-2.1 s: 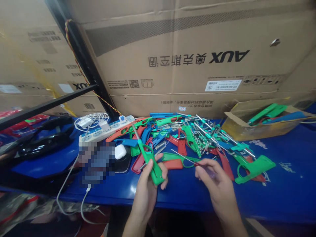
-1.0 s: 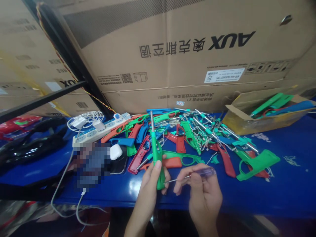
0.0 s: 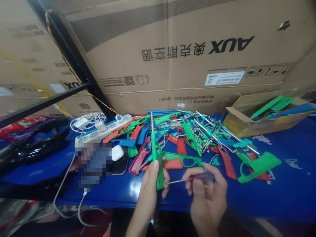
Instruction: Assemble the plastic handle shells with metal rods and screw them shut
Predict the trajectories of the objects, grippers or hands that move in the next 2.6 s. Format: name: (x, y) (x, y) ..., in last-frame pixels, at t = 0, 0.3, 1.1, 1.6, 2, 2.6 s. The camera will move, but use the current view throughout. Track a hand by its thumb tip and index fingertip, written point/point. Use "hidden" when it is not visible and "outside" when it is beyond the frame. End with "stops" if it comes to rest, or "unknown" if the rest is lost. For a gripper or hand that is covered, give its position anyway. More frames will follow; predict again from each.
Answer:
purple-handled screwdriver: (192, 179) (188, 177) (188, 178) (188, 181) (188, 177) (185, 174)
left hand: (159, 158)/(166, 158) (157, 158)/(164, 157) (156, 158)/(163, 158) (152, 158)/(161, 157) stops
right hand: (195, 178)/(201, 166) (203, 180)/(202, 162) (200, 177)/(199, 162) (196, 178)/(193, 172) (197, 172)/(196, 159) (200, 171)/(194, 156)

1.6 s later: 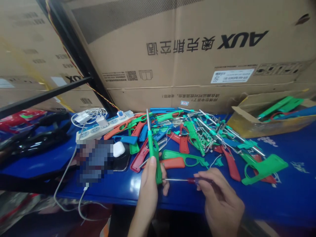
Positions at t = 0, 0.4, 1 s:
purple-handled screwdriver: (192, 180) (191, 177) (188, 173)
right hand: (200, 178)/(197, 172) (201, 172)/(200, 159) (203, 170)/(197, 156)

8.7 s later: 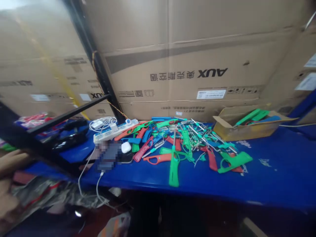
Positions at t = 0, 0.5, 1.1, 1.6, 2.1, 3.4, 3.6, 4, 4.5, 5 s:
green utility lighter: (174, 165) (174, 165) (174, 165) (175, 172) (174, 158) stops
purple-handled screwdriver: hidden hidden (153, 218) (190, 167) (193, 164) (185, 169) (183, 169) (184, 170) (186, 171) (186, 172)

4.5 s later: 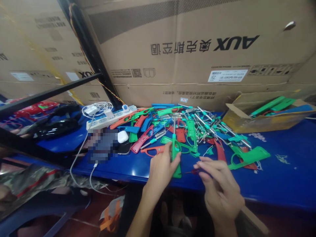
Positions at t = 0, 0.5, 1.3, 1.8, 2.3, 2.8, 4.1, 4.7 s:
purple-handled screwdriver: (195, 171) (195, 172) (191, 173) (192, 174) (191, 172) (192, 171) (190, 176) (192, 176)
right hand: (204, 172)/(200, 165) (206, 172)/(195, 163) (200, 174)/(195, 166) (196, 175)/(194, 168) (197, 172)/(190, 159) (200, 171)/(193, 163) (191, 176)/(187, 173) (190, 174)/(189, 172)

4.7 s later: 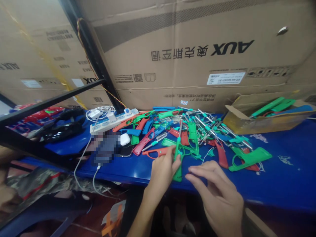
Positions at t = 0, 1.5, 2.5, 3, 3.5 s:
green utility lighter: (178, 152) (183, 148) (196, 148) (197, 149) (200, 150)
left hand: (178, 156)/(176, 148) (182, 165)/(182, 149) (184, 164)/(189, 160) stops
right hand: (190, 174)/(188, 172) (181, 157)/(180, 145) (199, 155)/(200, 157) (198, 154)/(199, 156) (200, 152)/(201, 152)

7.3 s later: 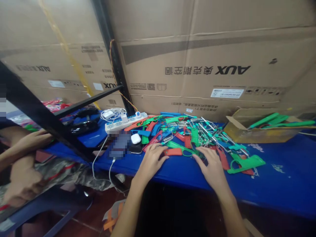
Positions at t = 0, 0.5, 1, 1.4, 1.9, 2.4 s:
orange handle shell: (171, 152) (174, 150) (161, 148) (166, 157) (167, 147) (163, 151)
left hand: (168, 156)/(168, 149) (169, 156)/(170, 148) (166, 152)/(164, 142) (172, 159)/(173, 148) (171, 159)/(173, 146) (167, 117)/(165, 112)
right hand: (194, 155)/(194, 150) (200, 153)/(197, 150) (190, 158)/(189, 150) (188, 164)/(184, 163) (190, 161)/(186, 160) (191, 161)/(187, 160)

